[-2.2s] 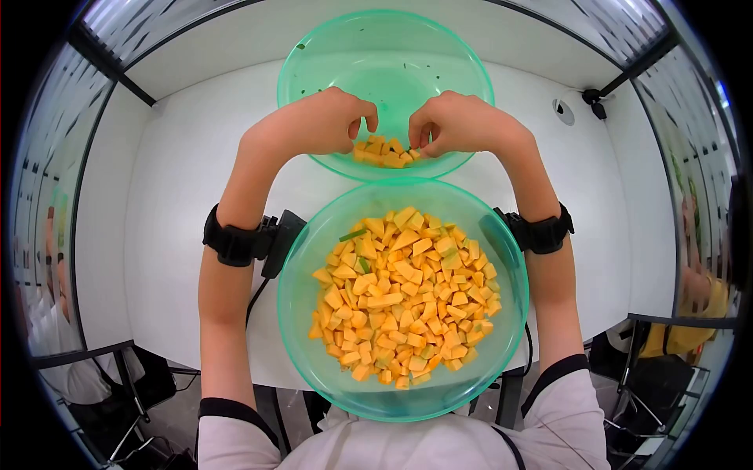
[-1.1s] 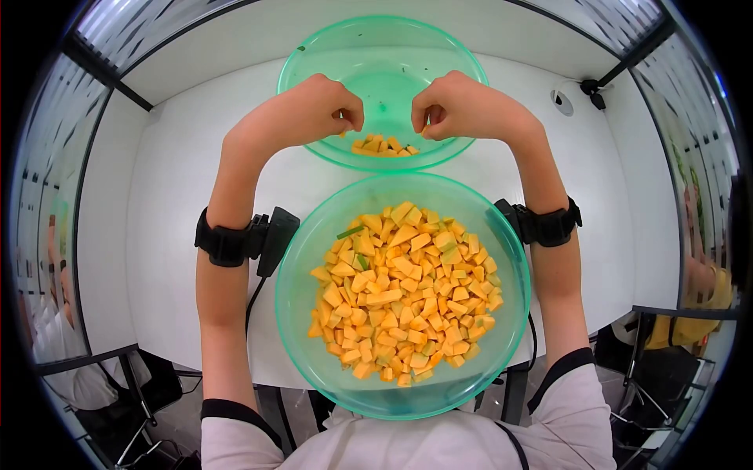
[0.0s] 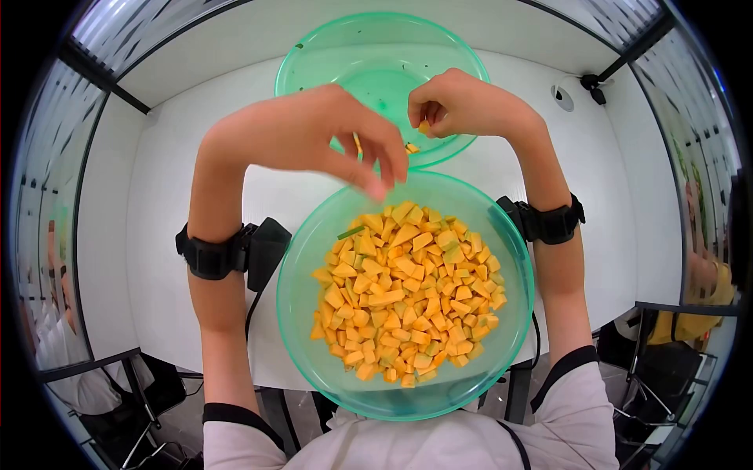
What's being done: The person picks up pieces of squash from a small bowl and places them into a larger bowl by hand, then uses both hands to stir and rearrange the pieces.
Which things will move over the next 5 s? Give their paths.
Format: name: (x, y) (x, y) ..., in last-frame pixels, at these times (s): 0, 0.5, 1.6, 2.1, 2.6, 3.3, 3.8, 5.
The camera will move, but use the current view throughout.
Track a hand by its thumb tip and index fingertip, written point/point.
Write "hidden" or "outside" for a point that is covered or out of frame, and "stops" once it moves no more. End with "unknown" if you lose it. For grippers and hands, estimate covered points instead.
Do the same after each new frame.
left hand: (377, 200)/(391, 178) (353, 132)/(359, 114) (351, 134)/(359, 125) (346, 141)/(362, 135) (347, 144)/(362, 137) (368, 124)/(372, 118) (380, 193)/(387, 175) (346, 105)/(355, 108)
right hand: (434, 128)/(425, 123) (421, 126)/(423, 122) (473, 208)/(455, 184) (420, 126)/(416, 118) (415, 153)/(388, 141) (419, 148)/(411, 139) (418, 151)/(414, 136) (424, 146)/(417, 137)

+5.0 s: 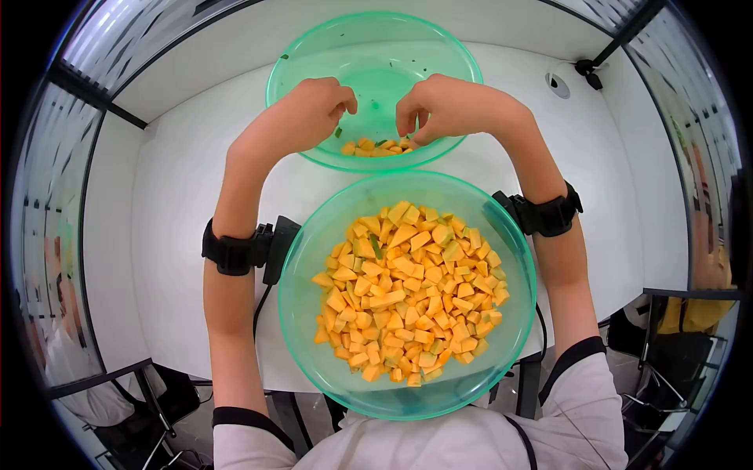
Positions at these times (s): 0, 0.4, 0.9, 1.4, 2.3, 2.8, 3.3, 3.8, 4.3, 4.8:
left hand: (337, 108)/(347, 111) (335, 120)/(339, 126) (332, 131)/(338, 135) (350, 131)/(326, 151) (313, 153)/(324, 141) (321, 150)/(330, 136) (355, 154)/(360, 143) (349, 124)/(351, 118) (342, 144)/(352, 132) (344, 146)/(349, 137)
right hand: (418, 143)/(411, 135) (417, 143)/(413, 135) (409, 138)/(414, 132) (407, 136)/(415, 134) (404, 137)/(410, 130) (414, 144)/(408, 136) (414, 147)/(408, 136) (415, 145)/(414, 140) (412, 151)/(400, 145) (412, 154)/(399, 144)

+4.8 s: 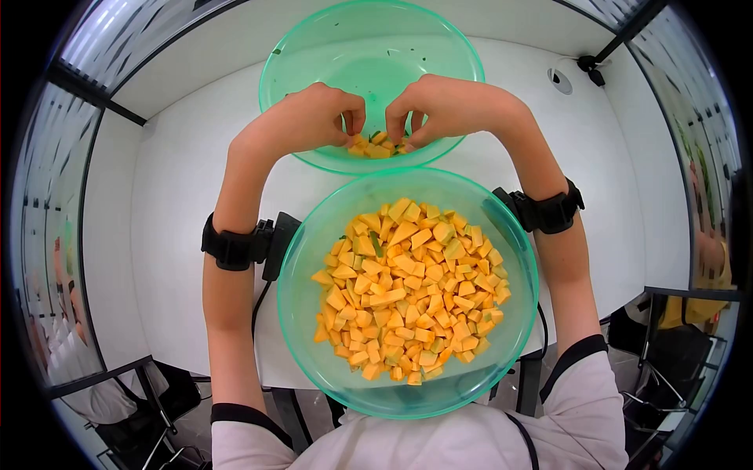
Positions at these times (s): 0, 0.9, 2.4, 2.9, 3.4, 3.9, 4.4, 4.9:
left hand: (344, 140)/(349, 132) (343, 131)/(349, 126) (335, 144)/(343, 134) (340, 145)/(341, 134) (332, 147)/(341, 135) (371, 163)/(379, 147) (357, 238)/(381, 208) (363, 211)/(384, 183)
right hand: (413, 148)/(400, 138) (397, 105)/(391, 101) (407, 135)/(387, 132) (399, 144)/(395, 137) (397, 139)/(399, 132) stops

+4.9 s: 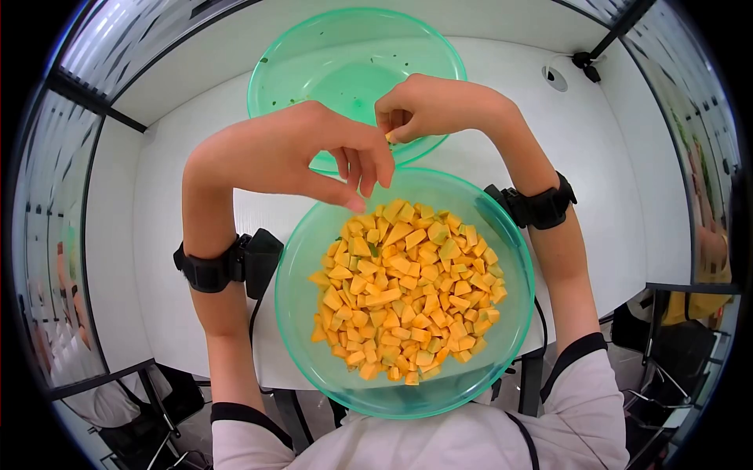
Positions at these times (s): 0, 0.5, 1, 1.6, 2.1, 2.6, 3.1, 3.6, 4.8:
orange squash piece: (391, 137) (390, 131) (389, 134) (387, 132) (386, 131) (386, 131) (387, 129) (380, 109) (435, 188)
orange squash piece: hidden hidden hidden hidden hidden (346, 138) (345, 137) (359, 111) (365, 172)
left hand: (355, 213)/(375, 185) (343, 122)/(338, 119) (336, 130)/(340, 127) (342, 145)/(339, 141) (333, 141)/(338, 136) (334, 138)/(342, 135) (332, 137)/(345, 130) (351, 111)/(357, 107) (353, 176)/(367, 161)

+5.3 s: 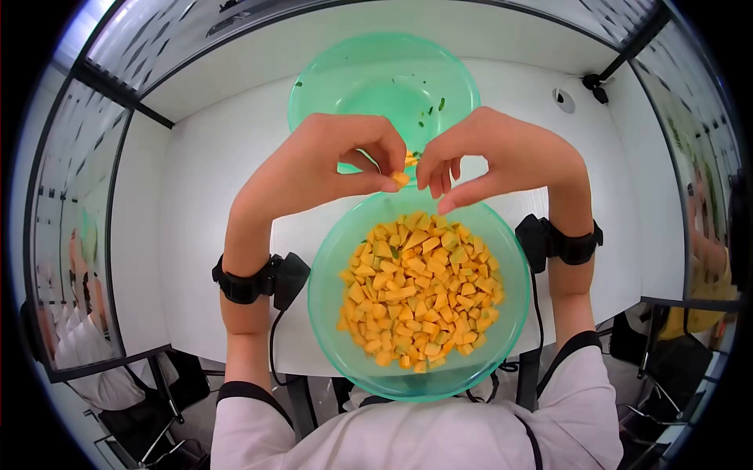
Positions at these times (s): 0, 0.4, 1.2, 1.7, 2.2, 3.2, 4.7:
small handful of squash pieces: hidden hidden hidden hidden hidden (398, 168) (385, 156)
left hand: (388, 188)/(392, 167) (393, 174)/(394, 161) (413, 197)/(398, 197) (412, 230)/(403, 223) (410, 252)/(406, 239) (420, 296)/(414, 286) (370, 160)/(384, 147)
right hand: (442, 212)/(435, 189) (409, 188)/(412, 181) (427, 206)/(421, 208) (423, 239)/(429, 239) (422, 261)/(426, 258) (433, 289)/(439, 287) (437, 287)/(458, 276)

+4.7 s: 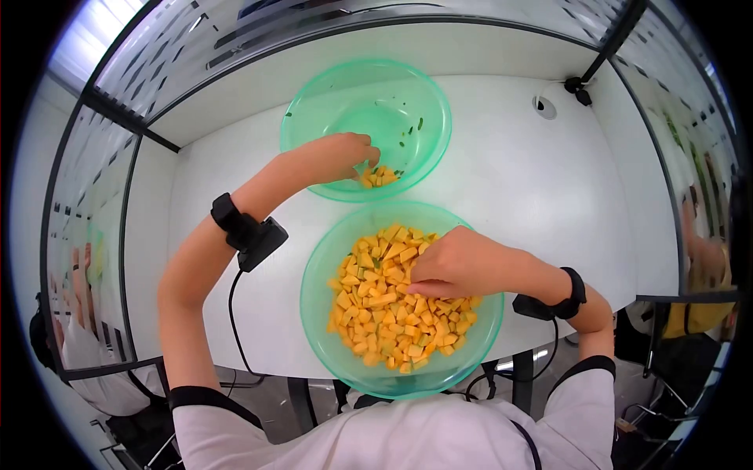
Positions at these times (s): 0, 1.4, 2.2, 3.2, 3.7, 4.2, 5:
small handful of squash pieces: (368, 175) (385, 272) (399, 290) (395, 296) (398, 296) (403, 309) hidden
left hand: (355, 179)/(367, 167) (381, 288)/(387, 271) (400, 307)/(389, 292) (384, 299)/(381, 291) (396, 311)/(384, 294) (401, 327)/(395, 310) (411, 330)/(395, 317)
right hand: (413, 291)/(433, 281) (413, 258)/(423, 253) (407, 308)/(416, 288) (403, 312)/(412, 296) (405, 319)/(412, 292) (414, 326)/(423, 302) (417, 320)/(384, 296)

